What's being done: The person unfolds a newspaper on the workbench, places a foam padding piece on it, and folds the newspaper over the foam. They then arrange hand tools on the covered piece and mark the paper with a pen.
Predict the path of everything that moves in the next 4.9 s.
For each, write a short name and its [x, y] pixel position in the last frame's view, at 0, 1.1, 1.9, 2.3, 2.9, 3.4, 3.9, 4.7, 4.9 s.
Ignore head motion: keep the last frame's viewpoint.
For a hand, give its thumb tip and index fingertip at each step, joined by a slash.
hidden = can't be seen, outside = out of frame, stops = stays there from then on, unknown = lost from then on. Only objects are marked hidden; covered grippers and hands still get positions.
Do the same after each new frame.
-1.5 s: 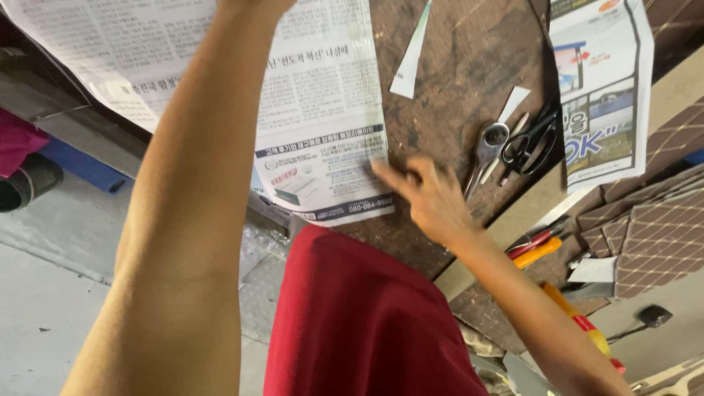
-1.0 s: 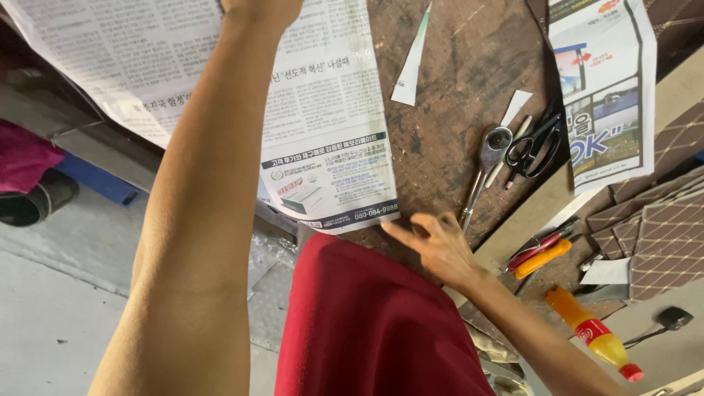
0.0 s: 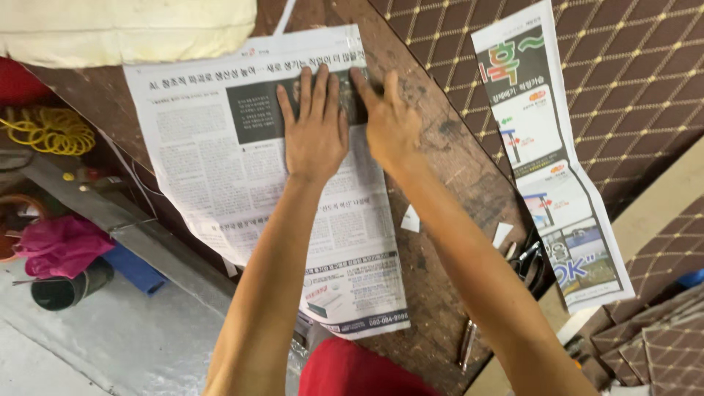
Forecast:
right hand: [384, 119]/[357, 68] [402, 139]/[378, 102] [435, 346]/[403, 316] [436, 379]/[408, 344] [435, 358]/[419, 328] [422, 337]/[426, 307] [384, 210]/[416, 181] [405, 207]/[435, 185] [394, 188]/[426, 163]

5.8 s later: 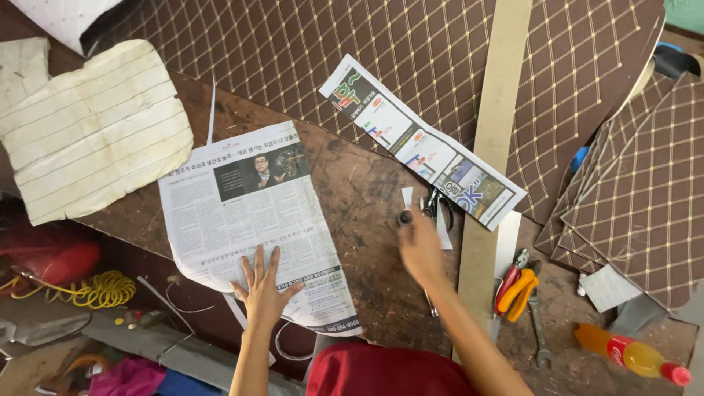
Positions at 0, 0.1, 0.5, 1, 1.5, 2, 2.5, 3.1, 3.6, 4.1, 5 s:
large newspaper sheet: [253, 225] [253, 225] [255, 236] [254, 235] [266, 213] [266, 202] stops
left hand: [304, 288]/[277, 250] [305, 288]/[277, 249] [309, 287]/[281, 250] [311, 288]/[283, 252] [314, 272]/[292, 232] [311, 269]/[288, 230] [314, 273]/[287, 232] [298, 264]/[278, 219] [284, 248]/[268, 206] [280, 236]/[270, 208] [278, 238]/[276, 216]
right hand: [401, 226]/[410, 201] [340, 209]/[348, 188] [296, 170]/[308, 158] [296, 164]/[300, 169] [330, 148]/[334, 151] [365, 210]/[370, 207] [369, 243]/[369, 228] [368, 240]/[370, 227] [378, 237]/[384, 222] [389, 251]/[395, 235] [388, 259]/[394, 238]

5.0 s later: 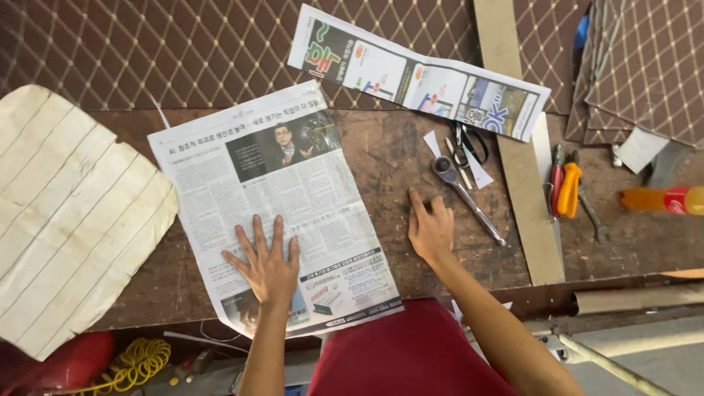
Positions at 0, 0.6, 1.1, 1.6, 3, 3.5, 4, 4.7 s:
newspaper strip with colorful ads: [418, 82] [418, 82] [418, 82] [418, 82] [418, 82] [410, 77] [385, 152] [365, 194]
left hand: [294, 241]/[279, 220] [295, 240]/[280, 218] [295, 239]/[281, 218] [296, 237]/[280, 216] [325, 210]/[332, 175] [320, 206]/[327, 175] [324, 199]/[327, 173] [311, 140]/[305, 113]
right hand: [412, 211]/[411, 190] [413, 209]/[411, 188] [414, 209]/[413, 189] [414, 208]/[412, 187] [382, 157]/[382, 126] [434, 82]/[448, 73] [424, 165]/[422, 165] [398, 218]/[400, 218]

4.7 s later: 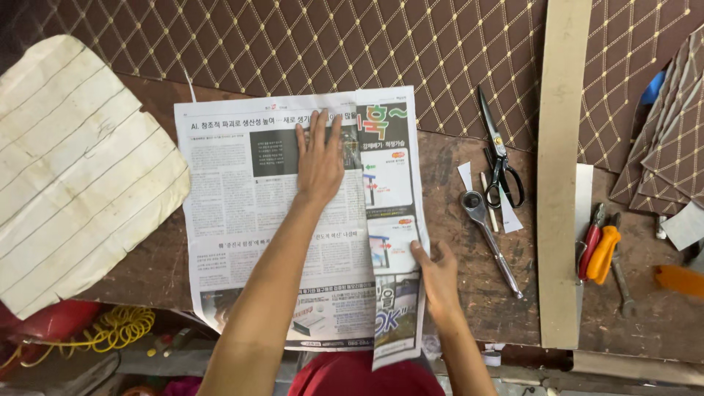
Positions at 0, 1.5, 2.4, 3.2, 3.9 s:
left hand: [341, 145]/[341, 116] [351, 147]/[349, 120] [358, 150]/[355, 123] [351, 146]/[347, 119] [357, 140]/[352, 111]
right hand: [415, 244]/[417, 243] [418, 222]/[424, 209] [419, 228]/[422, 216] stops

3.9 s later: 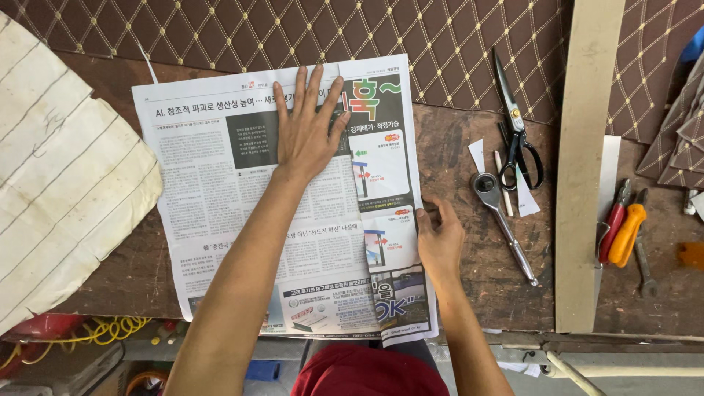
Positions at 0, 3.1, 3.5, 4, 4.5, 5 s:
large newspaper sheet: [255, 200] [255, 200] [262, 198] [257, 191] [265, 169] [265, 169]
newspaper strip with colorful ads: [385, 202] [386, 199] [386, 197] [385, 192] [391, 157] [391, 157]
left hand: [349, 115]/[341, 80] [347, 109]/[323, 77] [307, 70]/[299, 55] [309, 61]/[303, 53] [372, 168]/[376, 146] [387, 246]/[382, 209]
right hand: [421, 212]/[425, 199] [433, 283]/[455, 258] [416, 255]/[446, 227] [420, 256]/[449, 232] [414, 251]/[412, 225] [389, 294]/[399, 253]

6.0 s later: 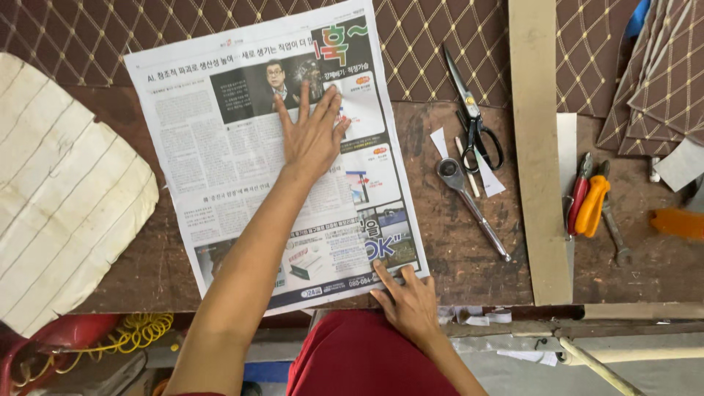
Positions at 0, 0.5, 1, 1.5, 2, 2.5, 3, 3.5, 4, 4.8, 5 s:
large newspaper sheet: [255, 171] [255, 171] [255, 171] [255, 171] [255, 171] [277, 176] [293, 190] [287, 183] [280, 211] [313, 211] [313, 211]
newspaper strip with colorful ads: [365, 145] [365, 145] [365, 145] [365, 145] [365, 145] [373, 145] [334, 65] [230, 73] [244, 102] [295, 98] [295, 98]
left hand: [347, 123]/[337, 98] [333, 69]/[319, 42] [358, 164]/[350, 129] [374, 249]/[364, 210] [324, 240]/[309, 208] [230, 235]/[176, 227] [316, 292]/[301, 275] [402, 253]/[373, 225] [306, 247]/[285, 215] [252, 214]/[238, 180] [228, 170]/[210, 133]
right hand: [374, 293]/[377, 262] [375, 296]/[377, 265] [376, 302]/[377, 272] [386, 327]/[382, 298] [419, 294]/[437, 270] [397, 194]/[409, 181] [396, 76]/[402, 61] [317, 126]/[300, 88] [357, 248]/[362, 205] [353, 244]/[374, 215] [348, 243]/[371, 215]

